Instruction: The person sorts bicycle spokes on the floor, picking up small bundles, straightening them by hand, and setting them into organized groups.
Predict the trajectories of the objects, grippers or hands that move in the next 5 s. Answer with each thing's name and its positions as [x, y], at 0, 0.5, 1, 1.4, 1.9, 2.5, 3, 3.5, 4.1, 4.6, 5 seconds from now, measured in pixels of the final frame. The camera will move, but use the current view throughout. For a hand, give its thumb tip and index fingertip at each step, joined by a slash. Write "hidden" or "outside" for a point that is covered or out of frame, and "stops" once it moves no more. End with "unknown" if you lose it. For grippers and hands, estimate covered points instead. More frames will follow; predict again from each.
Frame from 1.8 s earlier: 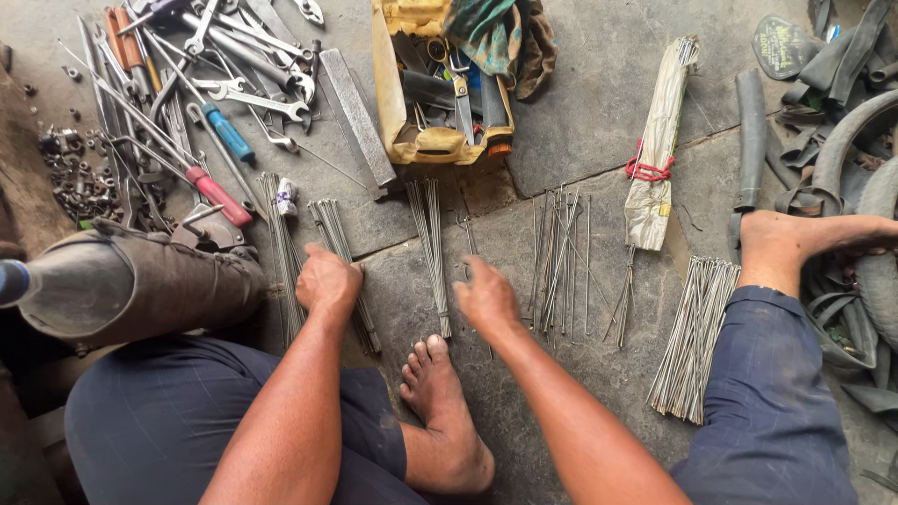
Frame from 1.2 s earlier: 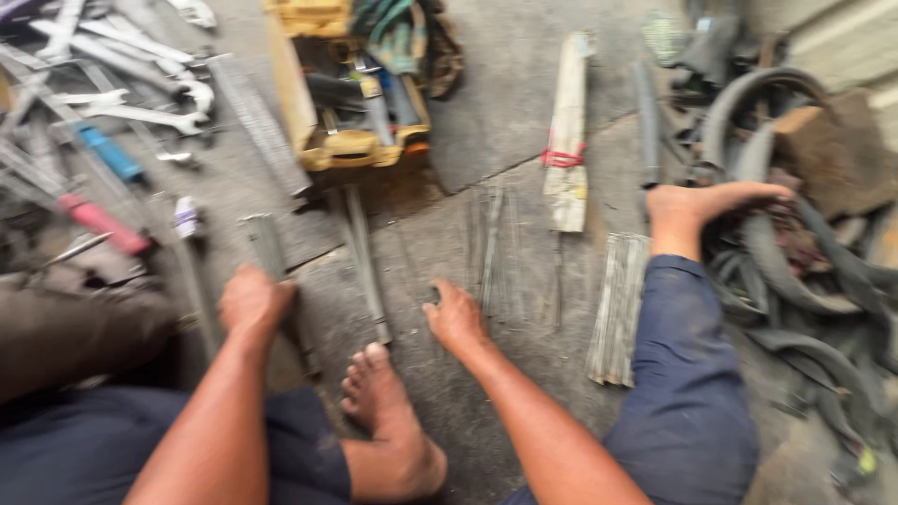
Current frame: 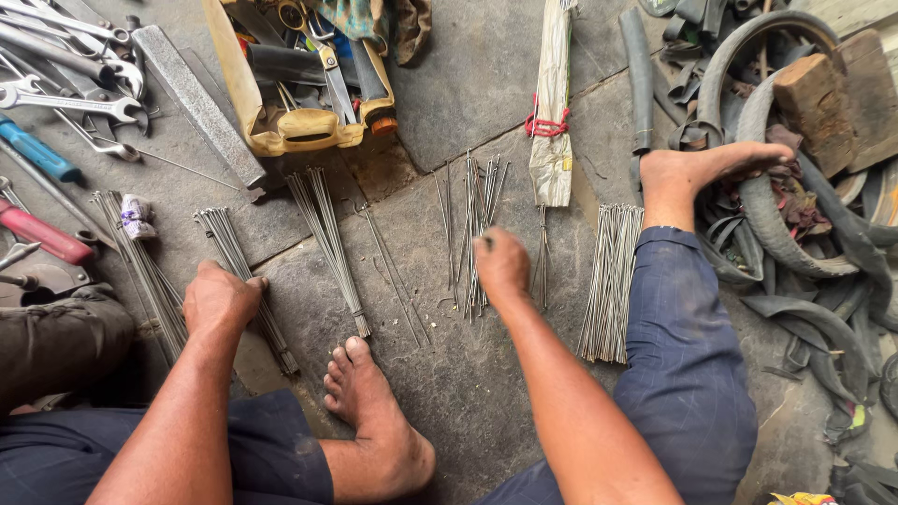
single steel bicycle spoke: hidden [453, 252] [431, 246] [389, 279] [344, 241] [334, 251] [336, 247] [338, 245] [344, 238] [350, 240] [354, 241]
left hand: [263, 282]/[219, 278] [266, 281]/[220, 278] [275, 251]/[242, 261] [359, 241]/[367, 237] [324, 220]/[338, 209] [324, 218]/[324, 225] [336, 237]/[345, 238] [341, 249]/[345, 242] [335, 223]/[340, 233] [339, 224]/[346, 231] [344, 226]/[352, 234]
right hand: [477, 243]/[483, 244] [454, 253]/[456, 255] [431, 264]/[432, 265] [408, 314]/[407, 324] [418, 341]/[408, 347] [423, 338]/[434, 326] [423, 335]/[431, 324] [427, 332]/[435, 322] [467, 318]/[447, 303] [491, 314]/[451, 315] [465, 329]/[448, 309]

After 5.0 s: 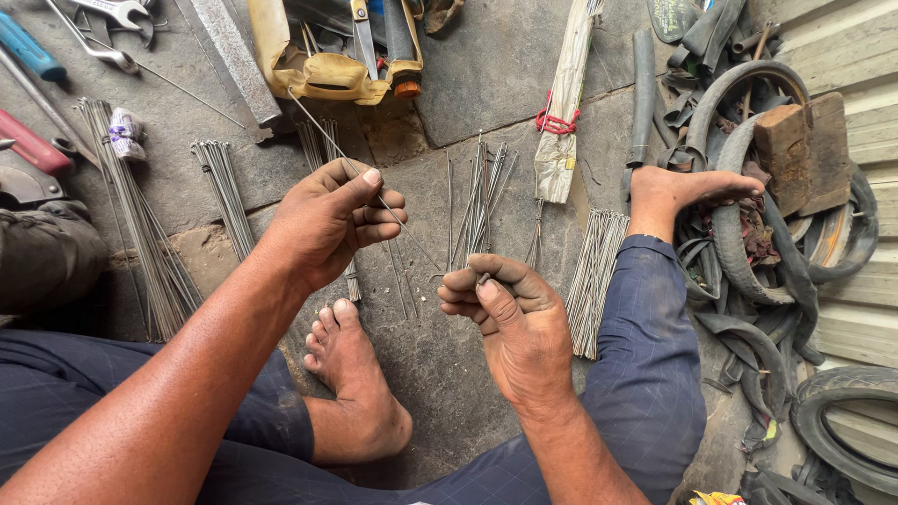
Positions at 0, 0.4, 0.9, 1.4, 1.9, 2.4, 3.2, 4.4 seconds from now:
single steel bicycle spoke: [372, 189] [373, 191] [375, 194] [380, 200] [389, 235] hidden hidden hidden
small bunch of steel spokes: [397, 267] [397, 267] [397, 267] [397, 267] [397, 267] [389, 216] [366, 238] [369, 264]
left hand: [370, 170]/[375, 180] [371, 173]/[376, 182] [372, 174]/[377, 183] [400, 208]/[382, 218] [336, 201]/[324, 206] [336, 232]/[331, 231] [403, 216]/[412, 196] [378, 210]/[387, 209]
right hand: [488, 285]/[472, 265] [470, 292]/[466, 270] [463, 286]/[466, 268] [436, 274]/[434, 262] [439, 275]/[441, 269] [398, 262]/[406, 259] [387, 259]/[392, 252] [386, 307]/[376, 304]

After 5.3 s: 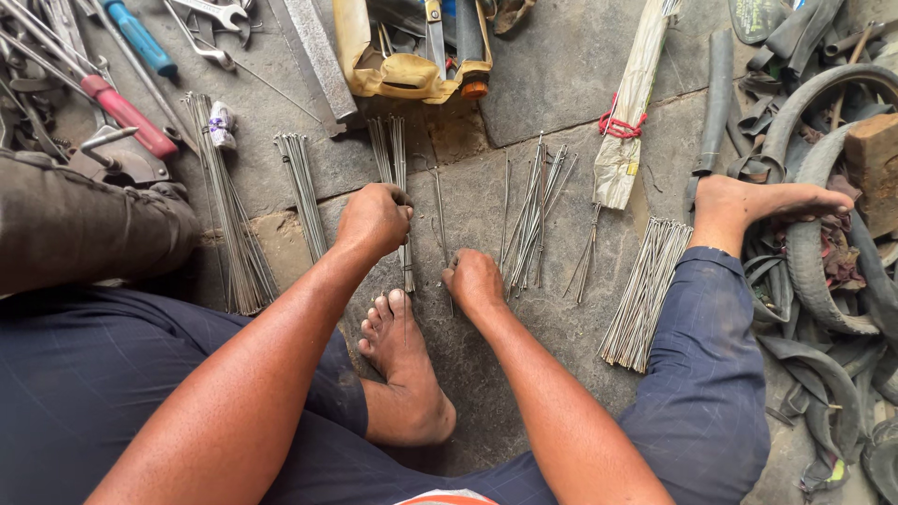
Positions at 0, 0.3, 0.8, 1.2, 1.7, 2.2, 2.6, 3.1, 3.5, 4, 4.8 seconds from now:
small bunch of steel spokes: [442, 231] [450, 230] [484, 230] [474, 236] [463, 272] [446, 271] [443, 268] [447, 262] [440, 260] [445, 237] [444, 243]
left hand: [410, 208]/[410, 210] [411, 204]/[422, 195] [494, 226]/[507, 215] [492, 226]/[502, 213] [462, 188]/[479, 181] [439, 181]/[451, 174] [427, 176]/[434, 178] [435, 190]/[454, 194] [439, 194]/[450, 198] [447, 231]/[449, 241] [448, 238]/[450, 246]
right hand: [445, 273]/[456, 273] [443, 266]/[445, 265] [465, 239]/[465, 250] [455, 243]/[457, 243] [445, 326]/[436, 327] [443, 319]/[435, 329] [446, 317]/[438, 324] [450, 312]/[441, 319] [439, 308]/[428, 308] [519, 240]/[522, 245] [509, 258]/[515, 257]

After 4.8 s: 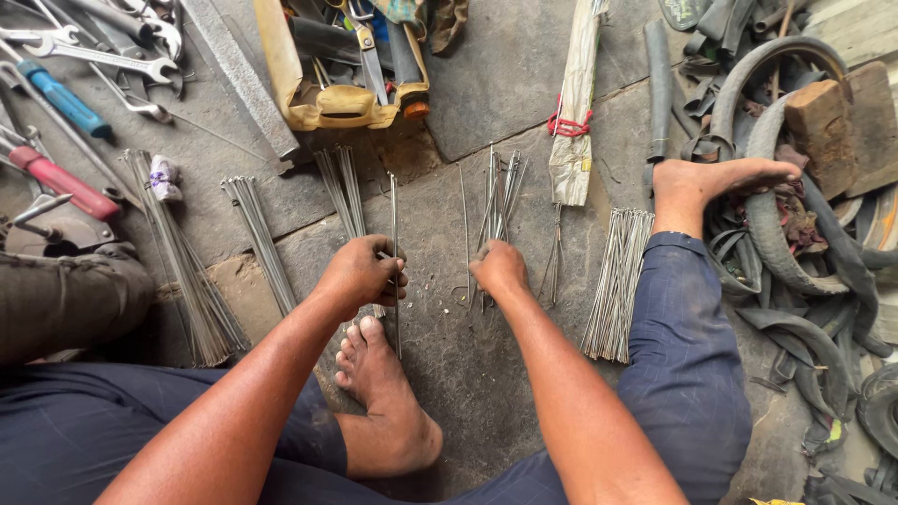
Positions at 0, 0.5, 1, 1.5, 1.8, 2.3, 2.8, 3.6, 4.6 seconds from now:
small bunch of steel spokes: [396, 264] [395, 262] [396, 261] [393, 257] [387, 259] [387, 259] [396, 252] [416, 248] [458, 251]
single steel bicycle spoke: [466, 231] [465, 242] [437, 257] [402, 243] [394, 241] [397, 241] [419, 237] hidden hidden
left hand: [401, 258]/[404, 265] [400, 259]/[402, 263] [398, 259]/[389, 249] [390, 209]/[399, 219] [387, 206]/[398, 225] [385, 211]/[393, 236] [348, 220]/[351, 226] [385, 242]/[376, 234] [449, 263]/[458, 241]
right hand: [475, 265]/[481, 263] [464, 253]/[473, 254] [441, 275]/[443, 274] [411, 293]/[401, 291] [411, 279]/[393, 279] [401, 286]/[387, 292] [408, 253]/[425, 251] [415, 268]/[419, 250] [426, 264]/[427, 264]

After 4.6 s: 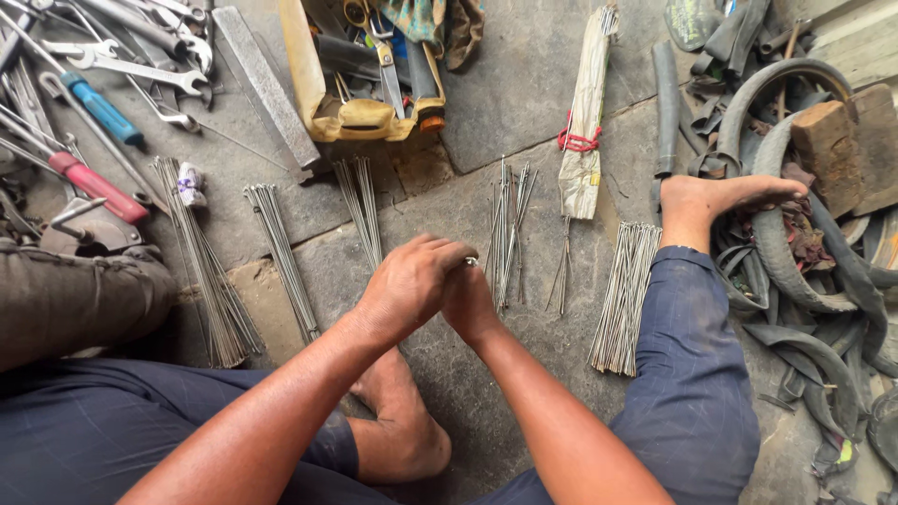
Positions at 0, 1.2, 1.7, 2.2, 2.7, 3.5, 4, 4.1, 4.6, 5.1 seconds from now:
small bunch of steel spokes: [470, 262] [433, 312] [437, 312] [439, 314] [435, 312] [428, 276] [431, 275] [437, 280] [474, 329] [477, 327]
left hand: [462, 274]/[471, 253] [445, 243]/[446, 257] [437, 229]/[455, 217] [446, 237]/[460, 227] [432, 240]/[445, 236] [429, 240]/[440, 232] [434, 247]/[447, 237] [441, 255]/[454, 245] [484, 310]/[494, 310] [488, 310]/[496, 307]
right hand: [438, 275]/[439, 275] [428, 363]/[427, 372] [433, 361]/[428, 371] [438, 361]/[429, 375] [437, 361]/[431, 373] [432, 350]/[428, 361] [431, 353]/[425, 359] [436, 349]/[431, 347] [494, 267]/[498, 259] [506, 260]/[502, 250]

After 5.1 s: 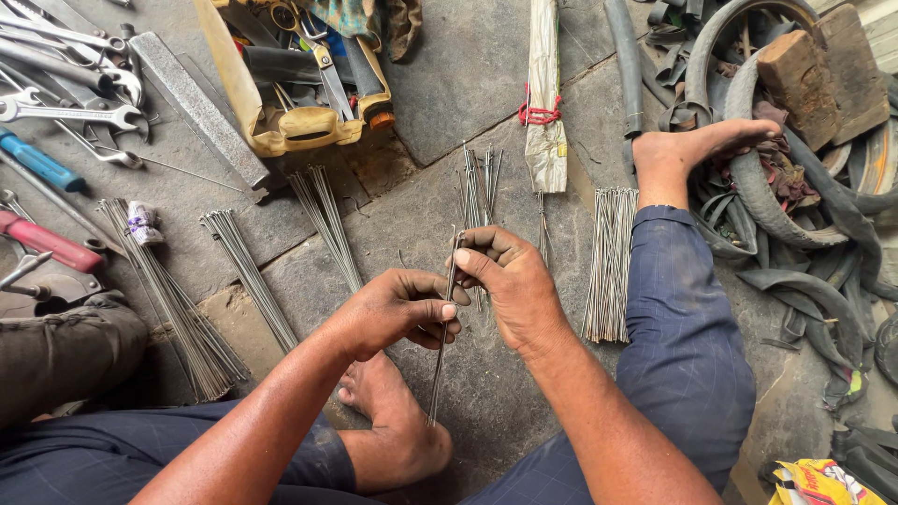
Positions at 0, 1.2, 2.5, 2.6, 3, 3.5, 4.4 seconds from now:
small bunch of steel spokes: [443, 325] [446, 341] [455, 346] [455, 346] [453, 337] [441, 333] [380, 297]
left hand: [454, 305]/[463, 300] [454, 311]/[467, 308] [460, 320]/[480, 320] [461, 321]/[481, 321] [457, 315]/[474, 318] [444, 299]/[458, 303] [376, 269]/[385, 273]
right hand: [461, 253]/[457, 243] [464, 250]/[463, 239] [457, 267]/[465, 261] [458, 269]/[464, 262] [452, 267]/[460, 263] [442, 250]/[437, 246] [470, 265]/[479, 268]

